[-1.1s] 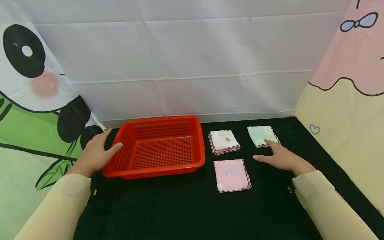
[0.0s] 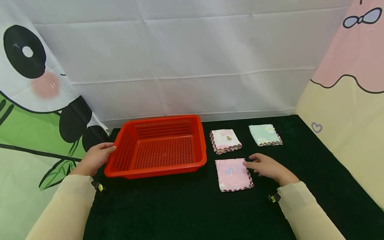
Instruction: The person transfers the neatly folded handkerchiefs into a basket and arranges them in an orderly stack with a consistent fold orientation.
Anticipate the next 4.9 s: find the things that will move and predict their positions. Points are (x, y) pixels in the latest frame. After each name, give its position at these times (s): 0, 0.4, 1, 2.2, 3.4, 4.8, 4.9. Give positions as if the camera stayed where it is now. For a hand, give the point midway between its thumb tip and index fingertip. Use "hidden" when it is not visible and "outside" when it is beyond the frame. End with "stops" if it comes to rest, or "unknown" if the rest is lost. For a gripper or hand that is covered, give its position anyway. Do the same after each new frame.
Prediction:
pink folded handkerchief: (234, 175) (234, 175) (234, 175) (232, 171) (232, 149) (197, 131) (190, 131)
right hand: (241, 161) (239, 161) (239, 164) (235, 161) (234, 139) (197, 120) (190, 121)

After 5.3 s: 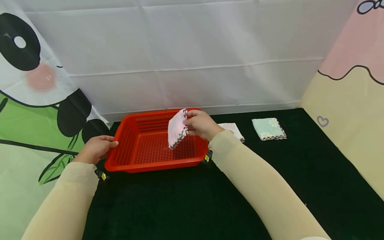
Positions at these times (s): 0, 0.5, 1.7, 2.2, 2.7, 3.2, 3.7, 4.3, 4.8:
pink folded handkerchief: (178, 129) (159, 134) (157, 137) (168, 144) stops
right hand: (177, 119) (159, 123) (156, 127) (173, 136) (172, 135) (172, 126) (181, 127) (207, 131) (231, 130)

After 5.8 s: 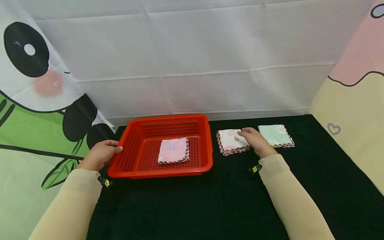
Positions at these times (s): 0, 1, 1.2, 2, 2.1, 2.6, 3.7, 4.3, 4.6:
white patterned folded handkerchief: (233, 141) (233, 139) (233, 139) (232, 139) (232, 139) (231, 136) (227, 125) (215, 121) hidden
right hand: (235, 130) (234, 131) (234, 133) (234, 133) (233, 132) (232, 129) (228, 118) (215, 113) unknown

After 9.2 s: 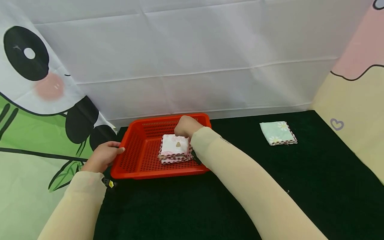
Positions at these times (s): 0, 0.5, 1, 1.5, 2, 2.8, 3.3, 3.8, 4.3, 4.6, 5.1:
right hand: (174, 132) (184, 126) (200, 127) (223, 135) (251, 136) (287, 130) (291, 125) (290, 126) (285, 127) (286, 126) (283, 128)

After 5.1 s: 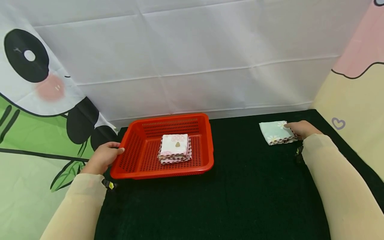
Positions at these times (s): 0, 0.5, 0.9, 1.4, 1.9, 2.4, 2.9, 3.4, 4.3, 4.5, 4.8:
mint green folded handkerchief: (278, 133) (277, 131) (277, 129) (276, 129) (276, 127) (270, 122) (264, 120) (255, 118) (237, 117) (233, 118) (226, 118)
right hand: (283, 127) (280, 122) (276, 120) (275, 124) (273, 121) (268, 116) (263, 113) (257, 111) (239, 110) (235, 110) (229, 111)

